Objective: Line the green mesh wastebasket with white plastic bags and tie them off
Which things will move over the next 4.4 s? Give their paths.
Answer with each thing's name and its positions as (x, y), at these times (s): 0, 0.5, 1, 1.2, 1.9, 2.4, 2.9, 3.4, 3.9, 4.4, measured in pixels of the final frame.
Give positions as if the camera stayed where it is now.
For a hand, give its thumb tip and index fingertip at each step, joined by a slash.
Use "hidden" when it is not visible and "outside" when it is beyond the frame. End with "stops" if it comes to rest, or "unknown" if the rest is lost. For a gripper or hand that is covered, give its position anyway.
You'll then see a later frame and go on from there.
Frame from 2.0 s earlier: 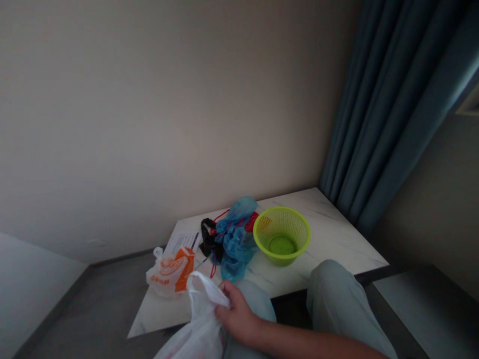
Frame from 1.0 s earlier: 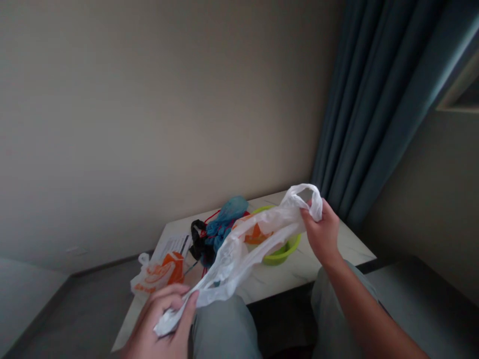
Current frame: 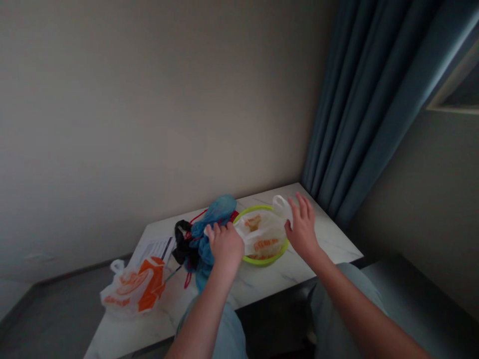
left hand: (231, 233)/(230, 229) (234, 236)/(228, 234) (231, 229)/(232, 226) (240, 225)/(239, 222) (236, 211)/(235, 217) unknown
right hand: (290, 220)/(287, 198) (276, 219)/(278, 207) (281, 221)/(287, 216) (283, 219)/(285, 218) (275, 208)/(279, 210) (275, 213)/(276, 216) (284, 210)/(282, 210) (293, 231)/(291, 227) (300, 244)/(297, 244) (298, 249)/(294, 249)

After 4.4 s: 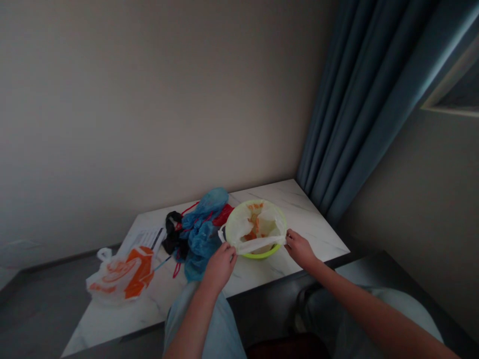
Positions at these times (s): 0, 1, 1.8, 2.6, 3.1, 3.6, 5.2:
left hand: (235, 255)/(237, 259) (233, 252)/(238, 251) (226, 251)/(230, 252) (236, 218)/(241, 220) (230, 222)/(236, 231) unknown
right hand: (287, 244)/(283, 244) (283, 248)/(284, 252) (286, 247)/(285, 248) (280, 203)/(276, 209) (274, 202)/(272, 209) (273, 204)/(273, 206) (279, 202)/(281, 207)

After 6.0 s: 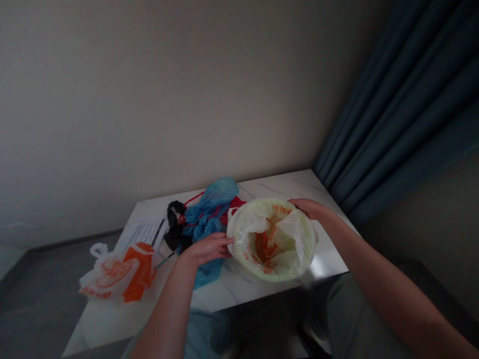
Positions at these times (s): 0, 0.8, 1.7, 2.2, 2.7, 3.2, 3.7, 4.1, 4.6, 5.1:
white plastic bag with orange print: (271, 239) (270, 245) (273, 234) (272, 233) (273, 232) (275, 235) (274, 229) (275, 220) (280, 224) (285, 225)
green mesh wastebasket: (272, 240) (270, 246) (274, 235) (273, 235) (275, 233) (282, 230) stops
left hand: (237, 241)/(237, 241) (239, 237)/(238, 244) (247, 232)/(246, 237) (240, 229)/(243, 234) (242, 223)/(243, 222) (245, 227)/(243, 224) (245, 229)/(244, 229) (246, 229)/(245, 228) (252, 235)/(249, 229) (250, 229)/(250, 233)
right hand: (287, 204)/(283, 212) (288, 210)/(285, 214) (287, 196)/(286, 198) (298, 202)/(294, 213) (312, 242)/(318, 248) (308, 236)/(308, 252) (303, 240)/(303, 241) (306, 242)/(308, 243) (313, 228)/(317, 240) (336, 198)/(334, 209)

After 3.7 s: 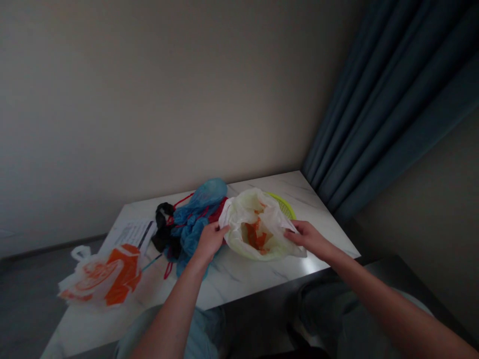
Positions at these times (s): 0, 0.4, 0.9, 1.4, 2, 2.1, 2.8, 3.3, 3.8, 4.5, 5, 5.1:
white plastic bag with orange print: (258, 225) (260, 218) (265, 221) (268, 221) (260, 217) (262, 214) (257, 217) (261, 221) (261, 229) stops
left hand: (231, 227)/(230, 227) (232, 227)/(232, 226) (238, 233)/(235, 227) (235, 226)/(235, 231) (217, 223)/(220, 215) (210, 219)/(213, 213) (206, 203)/(196, 195) (230, 220)/(235, 202) (249, 216)/(252, 214) (246, 216)/(246, 213) (249, 216)/(250, 207) (249, 217)/(251, 211)
right hand: (284, 234)/(285, 236) (288, 237)/(291, 238) (295, 224)/(300, 236) (314, 194)/(313, 205) (315, 191)/(311, 193) (318, 191)/(316, 190) (308, 188)/(313, 184) (283, 189)/(281, 188) (253, 210)/(254, 215) (245, 210)/(239, 219) (250, 209)/(246, 220) (249, 209)/(241, 217)

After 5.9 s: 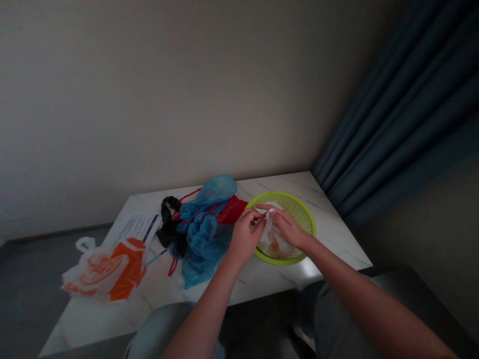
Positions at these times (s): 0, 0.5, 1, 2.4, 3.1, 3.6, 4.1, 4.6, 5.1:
white plastic bag with orange print: (272, 235) (271, 235) (271, 232) (271, 232) (270, 229) (269, 227) (277, 226) (273, 228) (267, 223)
left hand: (264, 220)/(264, 221) (263, 217)/(264, 218) (262, 217)/(259, 221) (263, 225)/(265, 221) (263, 222)/(259, 216) (236, 211)/(232, 208) (250, 210)/(246, 206) (249, 220)/(243, 213) (268, 232)/(257, 220)
right hand: (271, 211)/(255, 208) (271, 210)/(261, 216) (271, 207)/(272, 217) (277, 218)/(273, 218) (275, 224)/(272, 225) (291, 220)/(292, 225) (304, 213)/(306, 215) (288, 220)/(294, 235) (274, 221)/(271, 222)

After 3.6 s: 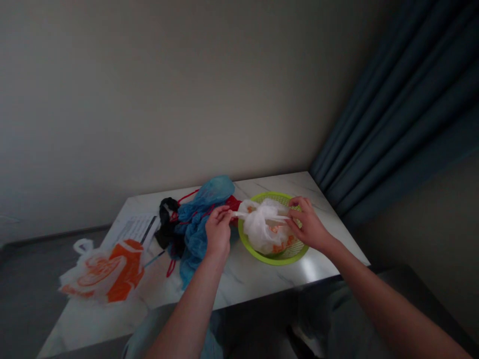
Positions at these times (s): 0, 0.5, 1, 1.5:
left hand: (233, 211)/(229, 208) (246, 210)/(243, 206) (245, 220)/(240, 213) (263, 232)/(252, 219)
right hand: (287, 220)/(289, 224) (300, 213)/(302, 214) (284, 220)/(290, 234) (270, 221)/(267, 222)

